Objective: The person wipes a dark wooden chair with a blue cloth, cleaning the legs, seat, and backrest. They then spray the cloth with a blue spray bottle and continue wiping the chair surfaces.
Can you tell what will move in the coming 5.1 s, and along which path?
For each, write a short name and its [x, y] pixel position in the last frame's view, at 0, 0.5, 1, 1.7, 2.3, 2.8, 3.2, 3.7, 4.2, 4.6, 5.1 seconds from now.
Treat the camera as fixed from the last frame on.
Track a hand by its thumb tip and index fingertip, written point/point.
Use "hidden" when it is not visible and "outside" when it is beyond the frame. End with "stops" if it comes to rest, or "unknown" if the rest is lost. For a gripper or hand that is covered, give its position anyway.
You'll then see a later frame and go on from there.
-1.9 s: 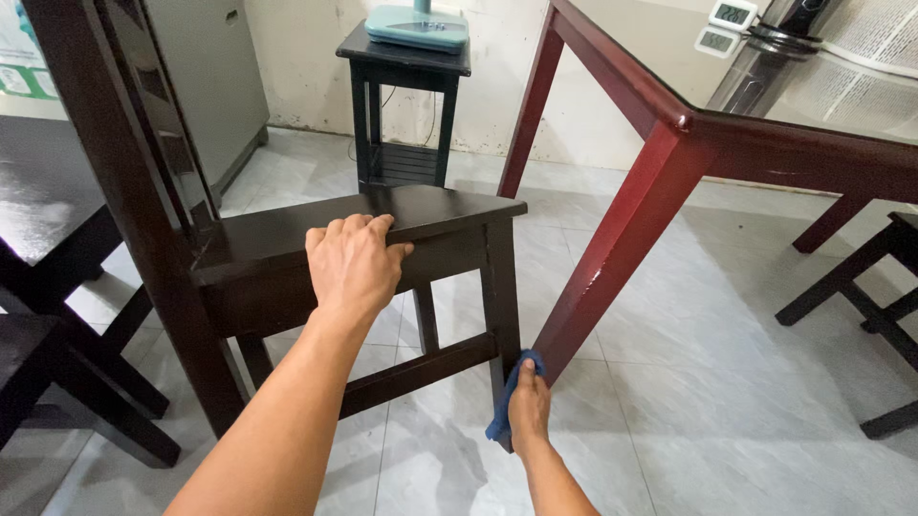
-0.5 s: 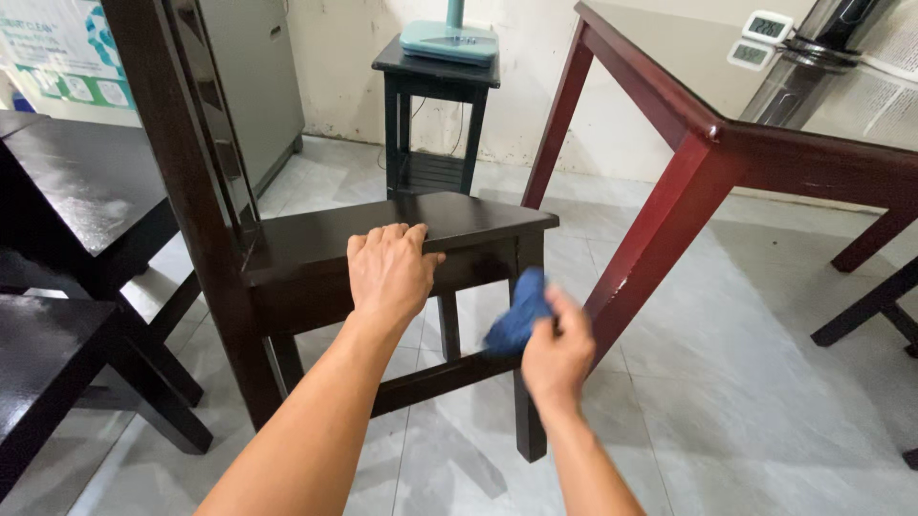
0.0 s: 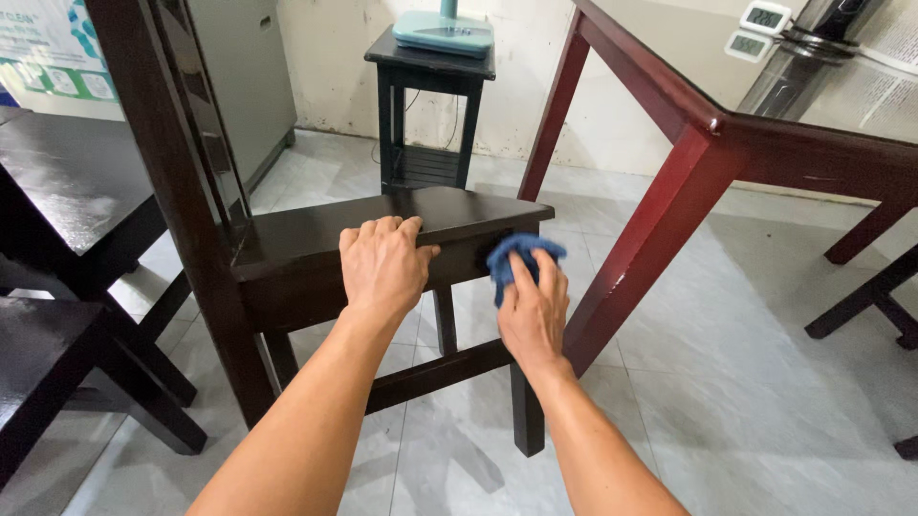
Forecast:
blue cloth: [519, 261] [528, 294] [529, 306] [466, 348] [405, 383] [406, 380] [338, 389] [263, 357] [286, 419] [304, 505] [309, 467]
dark wooden chair: [370, 261] [368, 261] [370, 262] [376, 258] [372, 257] [385, 257] [385, 254] [395, 256] [390, 243] stops
left hand: [435, 249]/[415, 222] [434, 249]/[415, 222] [435, 253]/[415, 228] [436, 249]/[417, 226] [423, 242]/[416, 220] [245, 310]/[238, 298] [248, 314]/[254, 297] [252, 324]/[264, 305] [277, 362]/[265, 327] [279, 370]/[267, 334] [272, 369]/[262, 337]
right hand: [508, 281]/[512, 251] [535, 298]/[533, 272] [519, 310]/[529, 293] [444, 387]/[448, 349] [392, 394]/[384, 365] [390, 387]/[383, 357] [301, 409]/[303, 377] [288, 372]/[285, 341] [286, 462]/[265, 440] outside [304, 460]/[309, 458]

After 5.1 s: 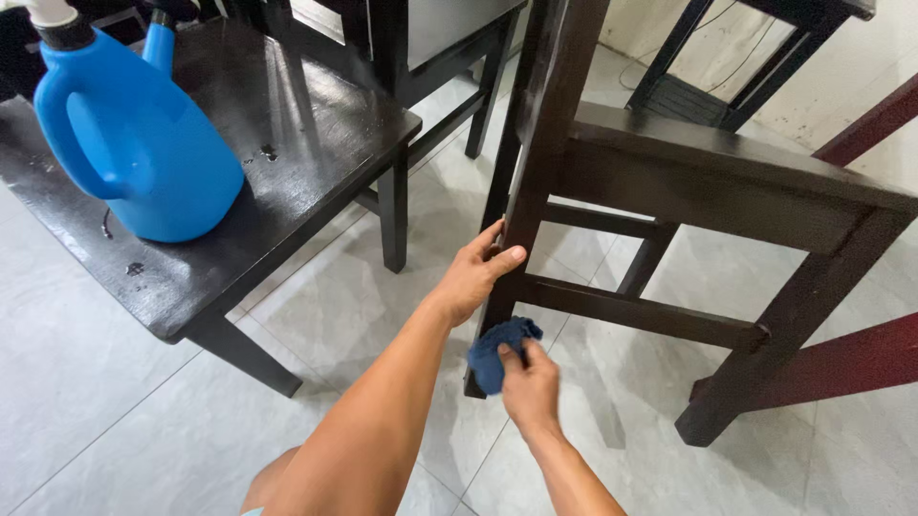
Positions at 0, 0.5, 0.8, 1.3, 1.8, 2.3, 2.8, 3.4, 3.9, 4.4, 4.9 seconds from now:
blue cloth: [501, 351] [508, 260] [521, 279] [481, 317] [484, 318] [486, 307] [487, 282] [563, 294] [525, 273] [575, 296] [702, 329]
dark wooden chair: [696, 175] [687, 178] [698, 176] [694, 178] [699, 176] [698, 179] [689, 184] [697, 185] [696, 190] [693, 178] [674, 185]
left hand: [521, 253]/[508, 220] [512, 252]/[505, 218] [512, 255]/[498, 224] [461, 294]/[457, 285] [464, 301]/[478, 305] [468, 270]/[480, 281] [490, 280]/[478, 265] [548, 268]/[565, 281] [534, 197]/[514, 183] [536, 246]/[511, 230] [531, 265]/[500, 245]
right hand: [501, 343]/[501, 343] [526, 282]/[506, 275] [546, 301]/[553, 274] [546, 310]/[545, 281] [544, 313]/[542, 283] [543, 313]/[541, 283] [541, 317]/[540, 286] [553, 296]/[557, 277] [507, 295]/[541, 258] [564, 313]/[560, 281] [697, 332]/[719, 313]

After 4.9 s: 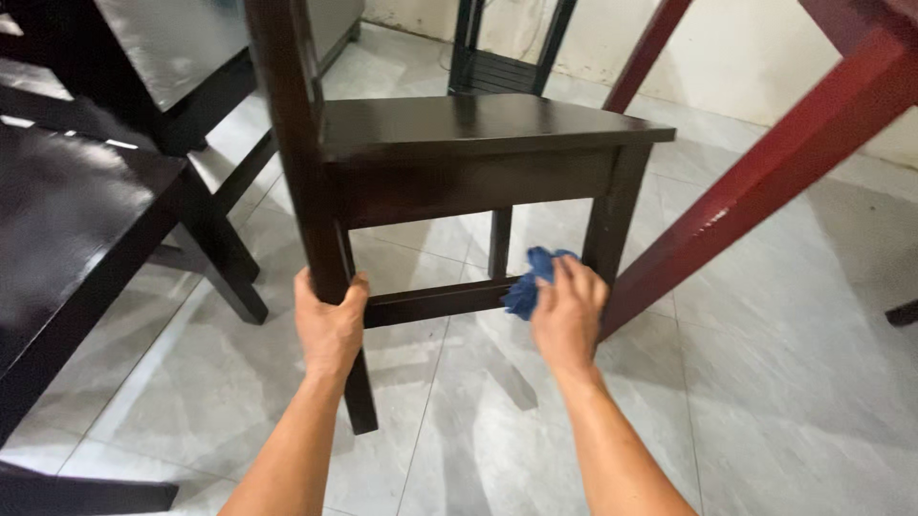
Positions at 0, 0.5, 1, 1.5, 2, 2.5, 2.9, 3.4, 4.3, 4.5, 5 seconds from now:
blue cloth: [536, 281] [529, 299] [631, 270] [595, 344] [592, 317] [573, 383] [583, 355] [610, 271] [598, 314] [632, 247] [625, 223]
dark wooden chair: [466, 161] [459, 166] [450, 171] [452, 170] [450, 172] [451, 171] [450, 164] [447, 169] [459, 168] stops
left hand: [360, 278]/[327, 267] [477, 292]/[454, 259] [530, 324]/[498, 306] [532, 323]/[499, 305] [533, 323]/[501, 305] [531, 323]/[500, 303] [531, 323]/[498, 309] [530, 325]/[498, 310] [532, 328]/[498, 313] [531, 329]/[499, 315] [530, 315]/[500, 306]
right hand: [533, 285]/[545, 262] [535, 297]/[535, 273] [647, 266]/[670, 242] [588, 338]/[612, 322] [572, 340]/[577, 315] [563, 397]/[563, 380] [617, 339]/[601, 333] [642, 244]/[619, 240] [632, 283]/[612, 288] [668, 225]/[645, 242] [603, 204]/[627, 191]

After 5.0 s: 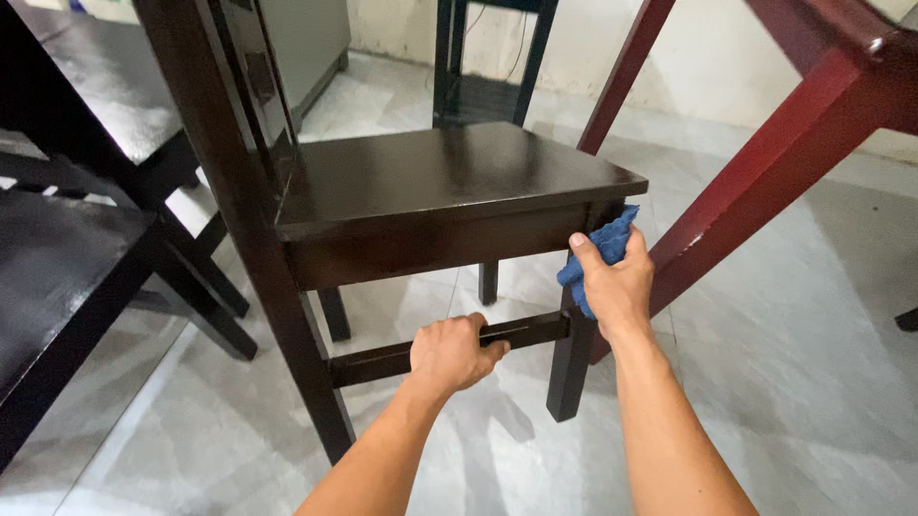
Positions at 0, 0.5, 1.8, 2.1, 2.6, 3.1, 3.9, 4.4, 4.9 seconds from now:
blue cloth: [600, 255] [604, 279] [646, 272] [587, 233] [513, 237] [387, 350] [328, 336] [233, 300] [235, 244]
dark wooden chair: [438, 201] [440, 195] [460, 247] [480, 245] [464, 200] [412, 239] [403, 254] [376, 268] [380, 271]
left hand: [507, 349]/[479, 338] [423, 263]/[434, 285] [461, 381]/[467, 404] [493, 334]/[443, 381] [510, 217]/[499, 228] [387, 331]/[386, 361] [326, 327]/[326, 341] [235, 292]/[228, 304] [257, 248]/[257, 275]
right hand: [576, 237]/[602, 223] [588, 264]/[606, 251] [640, 249]/[628, 246] [588, 227]/[576, 217] [536, 179]/[525, 204] [416, 150]/[417, 148] [434, 172]/[443, 158] [445, 196]/[473, 198] [440, 175]/[465, 184]

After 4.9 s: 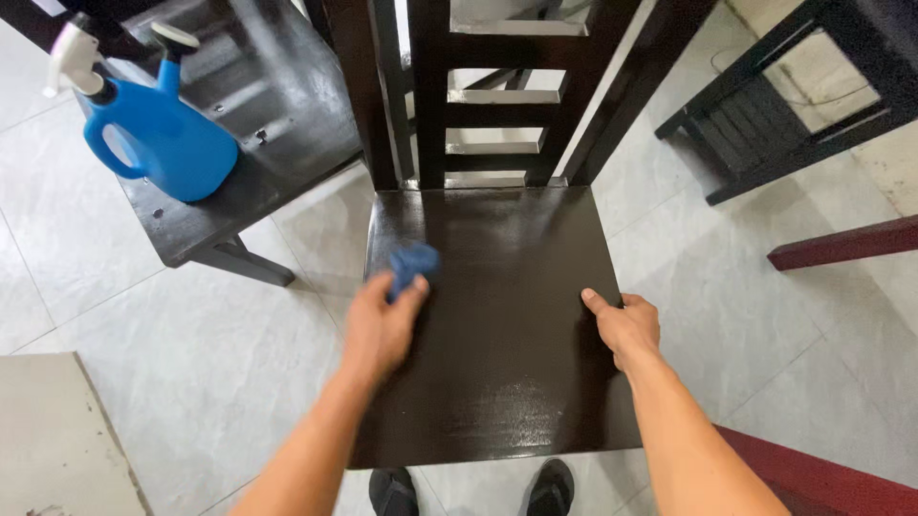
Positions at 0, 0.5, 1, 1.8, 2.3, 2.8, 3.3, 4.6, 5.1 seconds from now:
blue cloth: [412, 267] [460, 351] [407, 336] [411, 285] [425, 263] [447, 290] [466, 311] [386, 372] [389, 357]
dark wooden chair: [491, 308] [486, 290] [483, 296] [498, 273] [493, 260] [496, 272] [476, 275] [475, 334] [472, 335]
left hand: [418, 287]/[410, 291] [446, 367]/[427, 343] [396, 331]/[377, 337] [405, 275]/[385, 281] [432, 278]/[425, 262] [431, 283]/[424, 251] [353, 305]/[358, 273] [350, 299]/[367, 285] [348, 299]/[364, 287]
right hand: [586, 292]/[605, 301] [588, 286]/[624, 285] [588, 296]/[603, 306] [602, 288]/[639, 289] [505, 340]/[534, 304] [453, 314]/[467, 286] [463, 319]/[491, 313] [376, 389]/[375, 385] [359, 377]/[368, 360]

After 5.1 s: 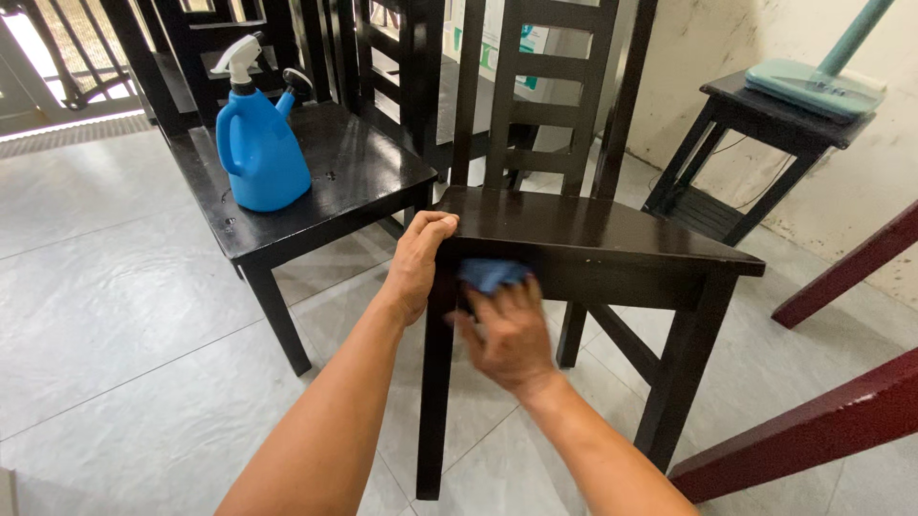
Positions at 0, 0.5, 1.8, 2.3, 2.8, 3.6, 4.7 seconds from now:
blue cloth: [493, 277] [504, 274] [667, 298] [565, 241] [693, 254] [735, 260] [466, 340]
left hand: [447, 218]/[456, 217] [452, 217]/[460, 216] [448, 217]/[459, 215] [448, 215]/[458, 211] [449, 214]/[460, 211] [449, 211]/[459, 210] [487, 282]/[455, 228]
right hand: [459, 317]/[471, 287] [470, 305]/[482, 278] [656, 301]/[677, 282] [525, 280]/[537, 250] [646, 268]/[671, 239] [714, 270]/[745, 237] [441, 364]/[443, 340]

